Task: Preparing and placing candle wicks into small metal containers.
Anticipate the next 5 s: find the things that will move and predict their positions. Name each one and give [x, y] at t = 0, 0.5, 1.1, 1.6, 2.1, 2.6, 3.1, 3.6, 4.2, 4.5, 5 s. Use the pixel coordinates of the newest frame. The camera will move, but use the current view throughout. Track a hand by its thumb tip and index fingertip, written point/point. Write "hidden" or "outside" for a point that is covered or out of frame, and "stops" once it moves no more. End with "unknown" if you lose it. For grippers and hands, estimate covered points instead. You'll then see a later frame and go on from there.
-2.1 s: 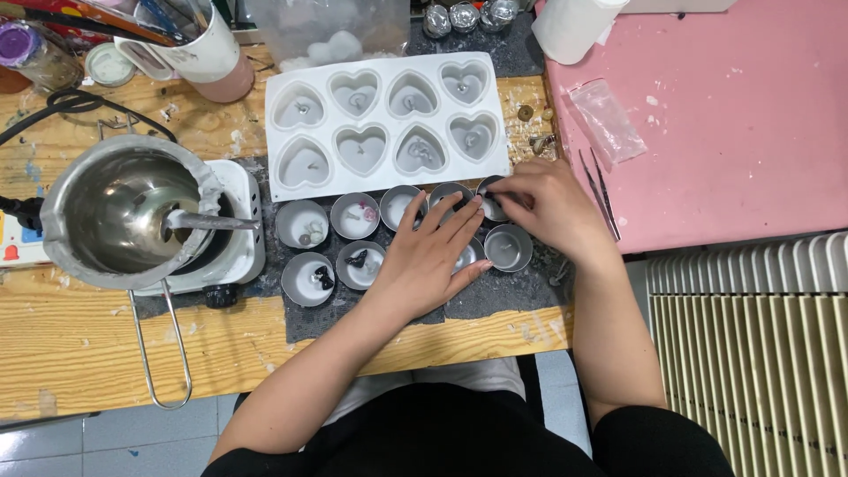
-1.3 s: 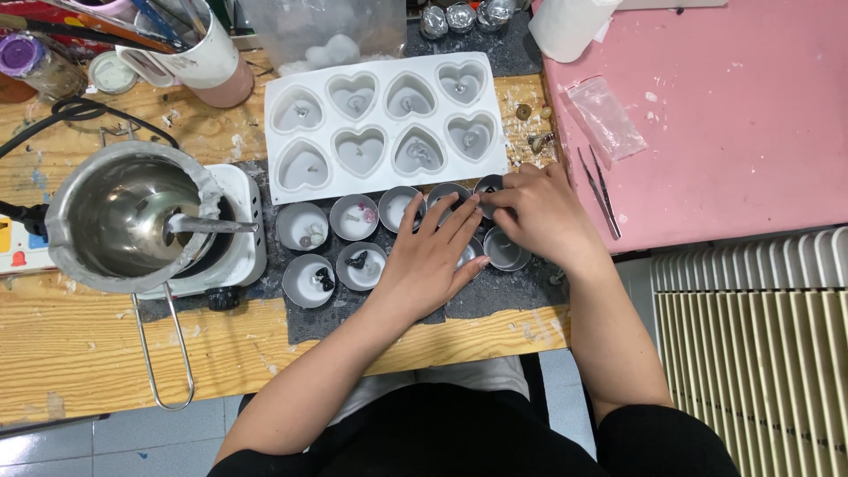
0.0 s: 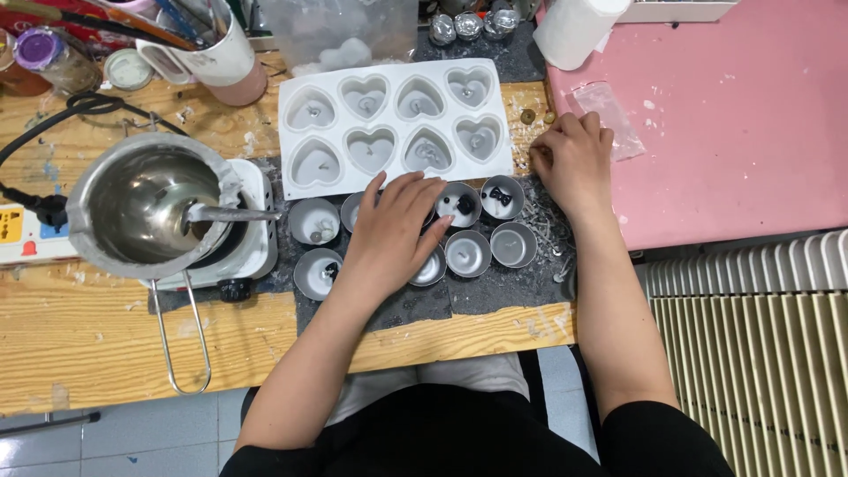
left hand: [447, 224]/[439, 182] [395, 200]/[396, 175] [395, 241]/[394, 191] [393, 239]/[394, 192] [395, 239]/[395, 191] [395, 239]/[395, 191] [396, 237]/[394, 190] [395, 238]/[395, 190] [394, 234]/[400, 189] stops
right hand: [534, 156]/[539, 148] [533, 159]/[539, 152] [416, 220]/[412, 209] [431, 211]/[416, 198] [427, 232]/[415, 221] [424, 232]/[409, 221] [419, 233]/[404, 220] [416, 231]/[403, 218] [414, 235]/[409, 217] stops

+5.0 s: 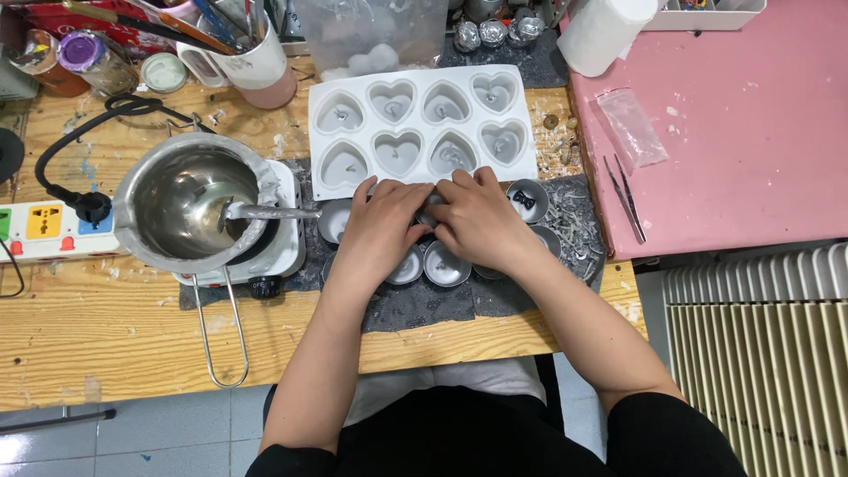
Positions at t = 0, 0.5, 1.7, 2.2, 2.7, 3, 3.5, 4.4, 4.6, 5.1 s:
round yellowish charm: [550, 121] [550, 121] hidden hidden [570, 124] [522, 214] [490, 231] [443, 256] stops
left hand: [423, 233]/[429, 183] [428, 234]/[429, 184] [437, 223]/[436, 188] [434, 224]/[435, 188] [451, 264]/[452, 212] [445, 303]/[456, 238] [430, 295]/[446, 237] stops
right hand: [438, 233]/[435, 217] [574, 117]/[566, 100] [554, 166]/[560, 146] [571, 137]/[561, 129] [569, 128]/[574, 114] [513, 223]/[512, 204] [447, 271]/[444, 256] [457, 275]/[444, 261] [458, 275]/[444, 260] [523, 206]/[510, 187]

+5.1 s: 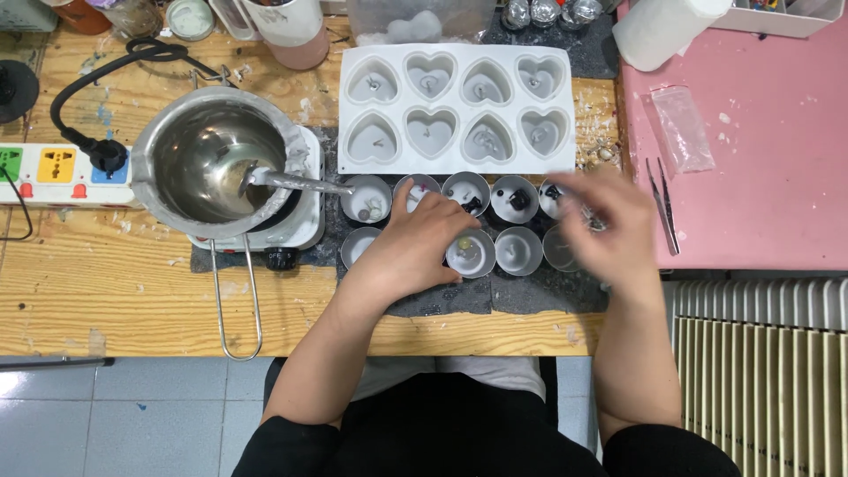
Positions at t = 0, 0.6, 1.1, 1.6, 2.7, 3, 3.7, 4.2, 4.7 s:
white pearl bead: hidden hidden [625, 144] [652, 140] [612, 152] [570, 167] [555, 201] [548, 229] [567, 260]
left hand: [450, 282]/[472, 228] [470, 289]/[478, 227] [488, 277]/[494, 222] [499, 283]/[515, 231] [478, 303]/[469, 264] [422, 284]/[408, 250] [423, 279]/[403, 245] [426, 280]/[411, 252] [434, 283]/[430, 257]
right hand: [565, 201]/[555, 179] [594, 177]/[595, 162] [617, 150]/[621, 134] [634, 147]/[658, 129] [610, 155]/[621, 142] [571, 173]/[579, 154] [560, 211]/[562, 188] [555, 238]/[554, 214] [567, 271]/[571, 250]

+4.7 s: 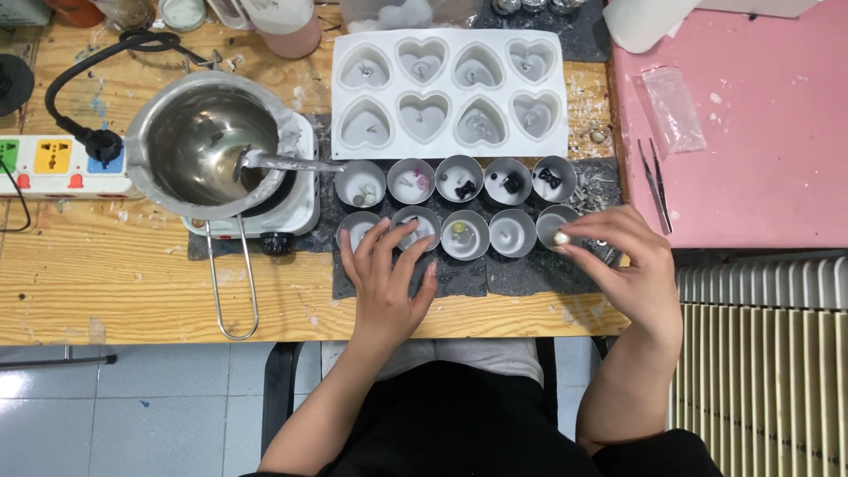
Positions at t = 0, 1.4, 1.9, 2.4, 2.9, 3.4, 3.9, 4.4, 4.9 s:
white pearl bead: [562, 238] [592, 154] stops
small clear charm: hidden hidden hidden [530, 217] [517, 218] [516, 221] [518, 231] stops
left hand: [432, 267]/[427, 242] [520, 261]/[513, 227] [518, 260]/[508, 224] [495, 250]/[502, 223] [487, 249]/[498, 219] [488, 250]/[498, 220] [488, 250]/[498, 219] [506, 259]/[504, 225] [518, 261]/[503, 230]
right hand: [562, 251]/[566, 229] [614, 147]/[616, 135] [613, 143]/[617, 137] [540, 226]/[538, 212] [526, 222]/[525, 211] [531, 228]/[523, 215] [540, 245]/[529, 226] [537, 265]/[514, 226] [540, 266]/[524, 235]

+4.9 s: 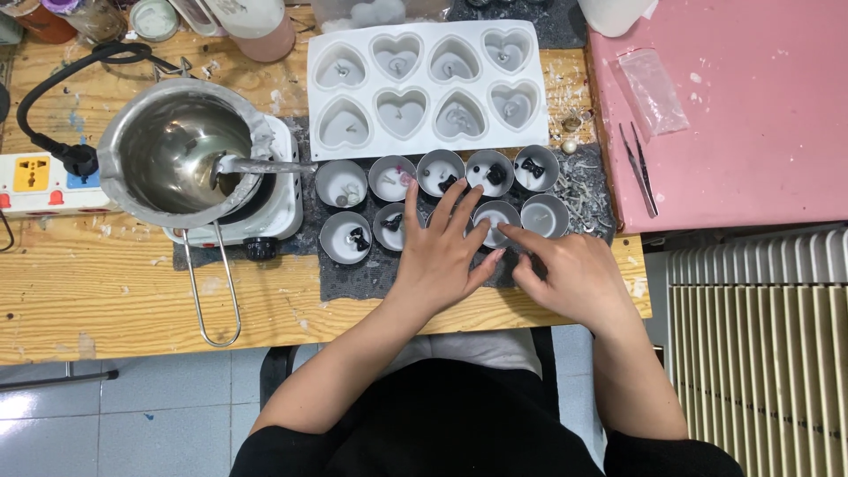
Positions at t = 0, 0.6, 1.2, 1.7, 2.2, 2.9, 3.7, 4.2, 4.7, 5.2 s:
small clear plastic bag: [652, 91] [652, 91] [652, 91] [652, 91] [652, 91] [652, 91] [652, 91] [624, 64] [506, 95] [466, 133]
left hand: [498, 256]/[483, 226] [498, 251]/[484, 225] [482, 237]/[476, 198] [468, 226]/[460, 183] [476, 228]/[469, 183] [497, 249]/[503, 210] [529, 302]/[543, 285] [542, 190]/[552, 173] [523, 168]/[473, 78] [504, 152]/[473, 105]
right hand: [520, 259]/[503, 229] [521, 259]/[504, 229] [522, 249]/[517, 218] [494, 251]/[516, 207] [533, 239]/[571, 193] [578, 241]/[590, 223] [625, 185]/[646, 174] [618, 84]/[639, 54] [524, 122]/[531, 111] [559, 114]/[571, 88]

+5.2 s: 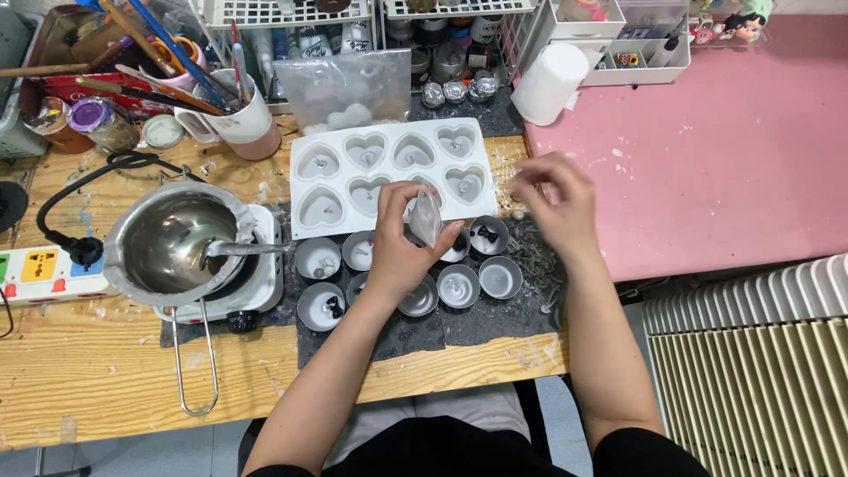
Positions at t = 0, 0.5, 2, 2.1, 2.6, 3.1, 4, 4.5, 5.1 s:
small clear plastic bag: [423, 216] [433, 228] [447, 235] [449, 238] [455, 237] [458, 232] [463, 239] stops
white pearl bead: hidden hidden [518, 220] [518, 218] [460, 240] hidden hidden hidden hidden
left hand: [458, 229]/[428, 192] [466, 255]/[434, 187] [474, 255]/[447, 199] [474, 258]/[455, 207] [478, 262]/[459, 201] [480, 256]/[459, 193] [485, 264]/[462, 196] stops
right hand: [502, 196]/[510, 174] [508, 193]/[515, 175] [516, 224]/[517, 213] [516, 224]/[517, 209] [478, 242]/[483, 220] [518, 205]/[513, 187] [484, 228]/[491, 217] [529, 200]/[526, 189] [483, 238]/[488, 223]

